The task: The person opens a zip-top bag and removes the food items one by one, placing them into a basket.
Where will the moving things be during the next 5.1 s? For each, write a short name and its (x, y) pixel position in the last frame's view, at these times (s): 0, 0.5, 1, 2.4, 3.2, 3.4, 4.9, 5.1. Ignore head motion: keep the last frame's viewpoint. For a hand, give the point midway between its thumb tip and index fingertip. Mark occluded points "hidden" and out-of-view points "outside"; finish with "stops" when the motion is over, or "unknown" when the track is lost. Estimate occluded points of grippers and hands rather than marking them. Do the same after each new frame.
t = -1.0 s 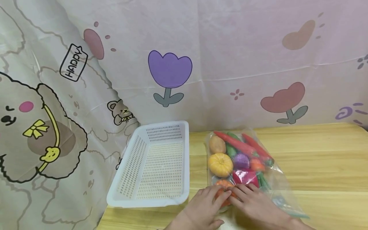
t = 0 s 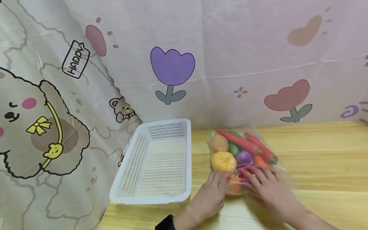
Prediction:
left hand: (228, 186) (230, 182) (235, 175) (229, 184) (222, 185) stops
right hand: (252, 187) (271, 182) (269, 171) (235, 187) (241, 186) (243, 187) (253, 188) (254, 189)

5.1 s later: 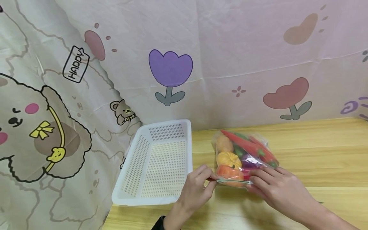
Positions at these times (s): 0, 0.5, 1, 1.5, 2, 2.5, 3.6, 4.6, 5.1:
left hand: (219, 184) (219, 183) (218, 183) (218, 182) (217, 181) (214, 181) (212, 182) stops
right hand: (254, 186) (258, 188) (265, 187) (271, 188) (278, 189) (284, 190) (298, 195) (309, 195) (313, 196)

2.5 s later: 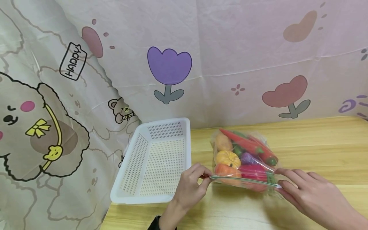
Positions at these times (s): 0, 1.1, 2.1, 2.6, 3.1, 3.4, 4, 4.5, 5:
left hand: (214, 180) (211, 181) (210, 182) (210, 182) (209, 182) (208, 182) (208, 181) (212, 186) (233, 201)
right hand: (284, 188) (297, 193) (308, 193) (312, 195) (314, 194) (318, 194) (322, 194) (320, 195) (316, 195)

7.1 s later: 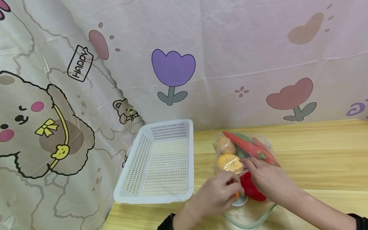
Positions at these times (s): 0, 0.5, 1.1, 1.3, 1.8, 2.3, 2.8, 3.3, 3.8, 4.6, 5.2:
small orange pumpkin: (233, 190) (233, 187) (233, 188) (235, 196) (245, 210) (204, 183) (182, 173) (178, 181) (179, 183) stops
left hand: (243, 194) (242, 195) (242, 199) (244, 207) (255, 222) (214, 194) (191, 180) (186, 184) (189, 181) (247, 200) (260, 201)

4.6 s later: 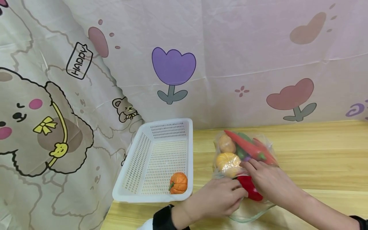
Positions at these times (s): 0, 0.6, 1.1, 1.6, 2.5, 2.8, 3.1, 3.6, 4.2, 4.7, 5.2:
red bell pepper: (250, 187) (250, 187) (256, 194) (251, 198) (238, 208) (211, 196) (187, 182) (174, 179) (167, 179) (149, 174) (149, 178)
left hand: (247, 200) (259, 201) (259, 198) unknown

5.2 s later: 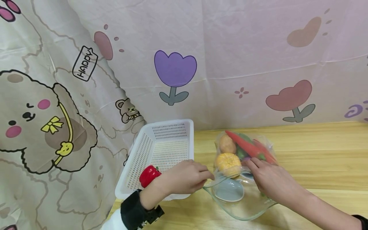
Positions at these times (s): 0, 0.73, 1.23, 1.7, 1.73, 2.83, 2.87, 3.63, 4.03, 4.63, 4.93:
small yellow pumpkin: (228, 165) (228, 165) (228, 165) (227, 162) (227, 162) (236, 176) (236, 177) (240, 189) (242, 196) (219, 196) (197, 188)
left hand: (212, 183) (247, 204) (247, 185) (243, 187) (242, 188) (250, 190) (251, 191) (249, 200) (252, 209) (229, 209) (207, 198)

